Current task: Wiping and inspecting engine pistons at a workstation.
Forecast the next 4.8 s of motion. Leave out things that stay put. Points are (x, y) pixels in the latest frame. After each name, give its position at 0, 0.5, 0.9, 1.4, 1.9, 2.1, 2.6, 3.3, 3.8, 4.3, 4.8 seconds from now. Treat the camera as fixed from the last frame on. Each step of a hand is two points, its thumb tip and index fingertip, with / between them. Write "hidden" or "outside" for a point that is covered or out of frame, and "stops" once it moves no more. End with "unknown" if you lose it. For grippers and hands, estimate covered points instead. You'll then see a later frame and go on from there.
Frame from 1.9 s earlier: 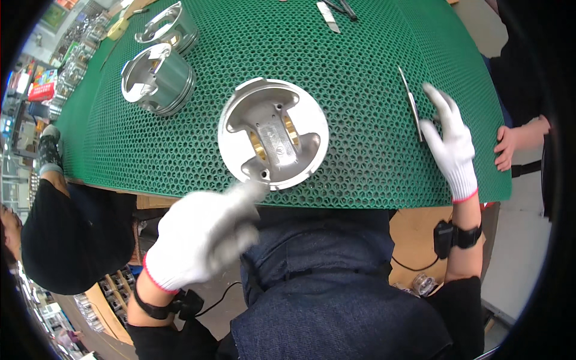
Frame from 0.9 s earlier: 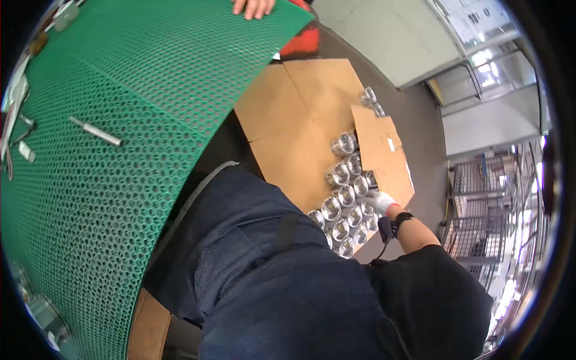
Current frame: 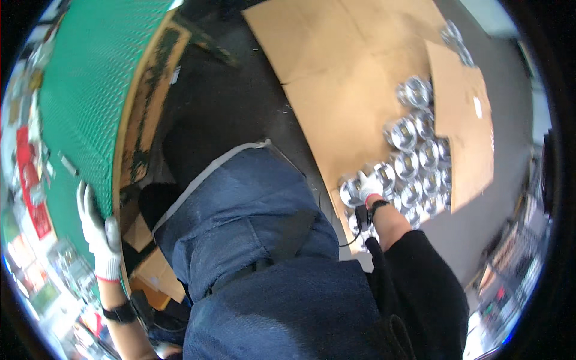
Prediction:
aluminium engine piston: (355, 191) (359, 167) (398, 170) (70, 243) (69, 244) (72, 243) (113, 274) (100, 274) (85, 288) (76, 285) (79, 267)
aluminium engine piston: (380, 175) (313, 182) (185, 192) (39, 198) (50, 208) stops
metal deburring scraper: (68, 164) (68, 164) (68, 164) (68, 164) (66, 148) (70, 148) (86, 200) (78, 208) (83, 202) (89, 254) (97, 266)
left hand: (106, 211)/(86, 186) (128, 207)/(96, 182) (123, 255)/(95, 240) (108, 274)/(97, 267) (96, 270)/(79, 261) (90, 252)/(78, 244) (132, 276)/(125, 273) (117, 275)/(114, 272) (98, 278)/(83, 282) (95, 269)/(73, 260) (76, 242)/(68, 230)
right hand: (358, 181)/(360, 173) (360, 169)/(361, 158) (406, 151)/(393, 130) (65, 224)/(58, 205) (76, 147)/(68, 132) (80, 136)/(71, 134) (84, 202)/(90, 188) (75, 207)/(86, 198) (75, 193)/(82, 183) (91, 256)/(87, 253) (97, 262)/(89, 262)

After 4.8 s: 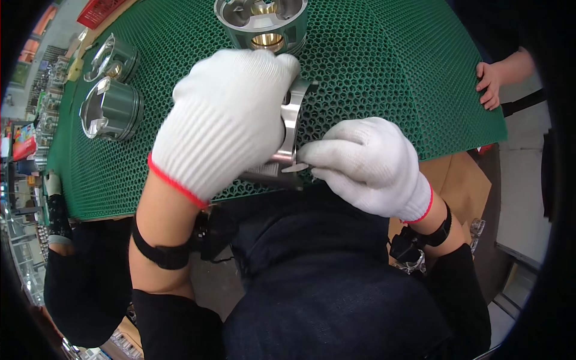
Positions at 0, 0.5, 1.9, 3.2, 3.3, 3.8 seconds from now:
aluminium engine piston: (284, 135) (295, 128) (297, 148) (190, 137) (163, 127) (82, 129)
metal deburring scraper: (298, 167) (333, 191) (321, 132) (365, 110) (366, 115) (363, 115)
left hand: (275, 97)/(279, 71) (279, 110)/(283, 85) (276, 142)/(290, 92) (207, 199)/(200, 165) (176, 170)/(164, 138) (230, 54)/(265, 9)
right hand: (321, 169)/(314, 157) (351, 189)/(351, 180) (330, 141)/(322, 150) (369, 114)/(372, 112) (370, 118)/(375, 116) (364, 122)/(374, 121)

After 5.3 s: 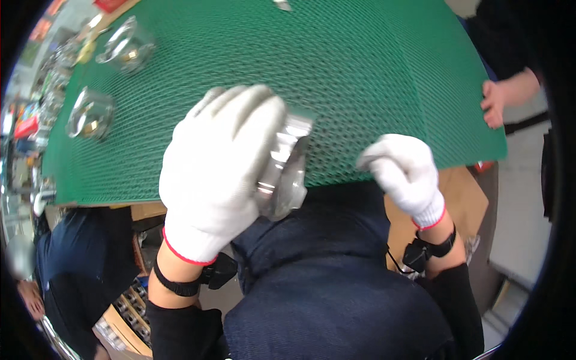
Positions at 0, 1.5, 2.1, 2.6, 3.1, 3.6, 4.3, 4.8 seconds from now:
aluminium engine piston: (284, 166) (234, 118) (323, 152) (321, 130) (231, 106) (204, 118) (74, 171) hidden
metal deburring scraper: hidden hidden (362, 155) (336, 146) (374, 113) (401, 88) stops
left hand: (270, 147)/(279, 102) (251, 175)/(167, 104) (310, 139)/(327, 94) (316, 88)/(324, 64) (215, 100)/(193, 41) (215, 184)/(215, 148) (73, 168)/(64, 158) (225, 242)/(258, 212)
right hand: (371, 164)/(364, 161) (345, 210)/(336, 213) (372, 160)/(359, 181) (345, 152)/(355, 151) (387, 83)/(375, 49) (466, 255)/(452, 230) (401, 212)/(399, 201) (356, 334)/(355, 334)

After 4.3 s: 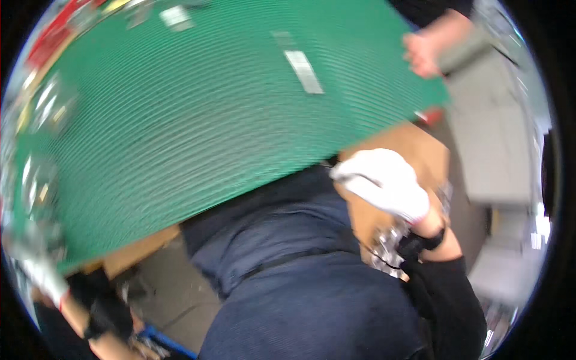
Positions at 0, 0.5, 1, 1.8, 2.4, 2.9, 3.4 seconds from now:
aluminium engine piston: hidden (334, 281) (331, 281) (335, 280) (437, 203) (172, 107) (168, 110)
aluminium engine piston: hidden (357, 279) (355, 280) hidden hidden (182, 25) (176, 48)
metal deburring scraper: (301, 68) (301, 68) (301, 68) (301, 68) (301, 68) (301, 68) (301, 47)
left hand: (41, 236)/(31, 229) (176, 264)/(202, 229) (137, 176)/(164, 172) (139, 180)/(164, 179) (240, 245)/(243, 221) (137, 207)/(132, 188) (150, 194)/(156, 164)
right hand: (344, 186)/(340, 177) (363, 312)/(363, 312) (337, 281)/(342, 276) (331, 272)/(328, 267) (434, 193)/(430, 174) (186, 85)/(175, 66) (307, 67)/(304, 46)

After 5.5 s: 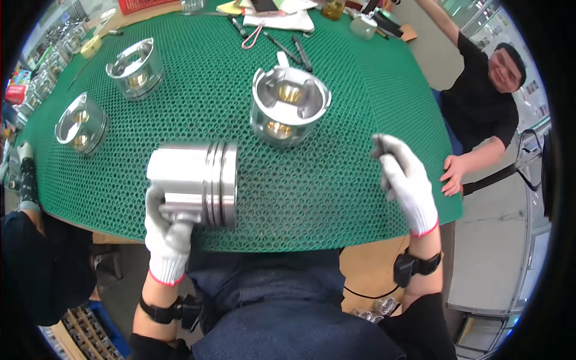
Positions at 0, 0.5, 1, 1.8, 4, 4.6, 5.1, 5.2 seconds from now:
aluminium engine piston: (193, 184) (209, 205) (212, 215) (221, 219) hidden hidden hidden hidden
aluminium engine piston: (288, 105) (288, 105) (288, 105) (288, 105) (288, 105) (203, 179) (210, 220) (213, 212)
metal deburring scraper: (376, 147) hidden hidden (255, 276) hidden hidden hidden hidden
black marker pen: (302, 54) (308, 46) (349, 224) (321, 217) (365, 160) (371, 161) (369, 139) (369, 139)
left hand: (183, 208)/(161, 183) (209, 254)/(197, 219) (251, 294)/(239, 266) (259, 296)/(248, 273) outside (209, 207)/(190, 186) (205, 250)/(203, 231) (203, 240)/(197, 214)
right hand: (384, 159)/(375, 142) (319, 72)/(319, 65) (427, 186)/(430, 180) (368, 246)/(376, 221) (380, 200)/(380, 176) (386, 188)/(387, 172) (391, 162)/(398, 137) (374, 185)/(370, 161)

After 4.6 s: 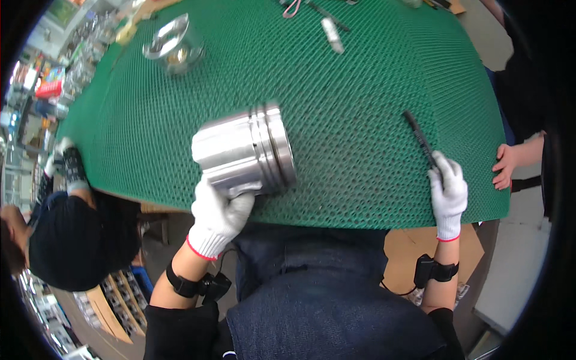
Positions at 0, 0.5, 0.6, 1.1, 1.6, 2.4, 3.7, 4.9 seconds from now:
aluminium engine piston: (245, 151) (252, 193) (254, 184) (310, 203) (336, 201) (257, 152) (341, 168) hidden
metal deburring scraper: hidden hidden hidden (381, 217) (341, 202) hidden (344, 205) (402, 118)
black marker pen: (420, 139) (419, 114) stops
left hand: (250, 180)/(232, 159) (244, 222)/(244, 203) (243, 213)/(238, 186) (303, 179)/(319, 139) (338, 184)/(356, 149) (235, 140)/(234, 108) (351, 135)/(361, 113) (252, 234)/(286, 233)
right hand: (434, 171)/(436, 153) (440, 142)/(448, 115) (422, 166)/(419, 139) (390, 222)/(372, 210) (355, 218)/(357, 213) (379, 236)/(379, 240) (362, 212)/(368, 207) (437, 189)/(442, 180)

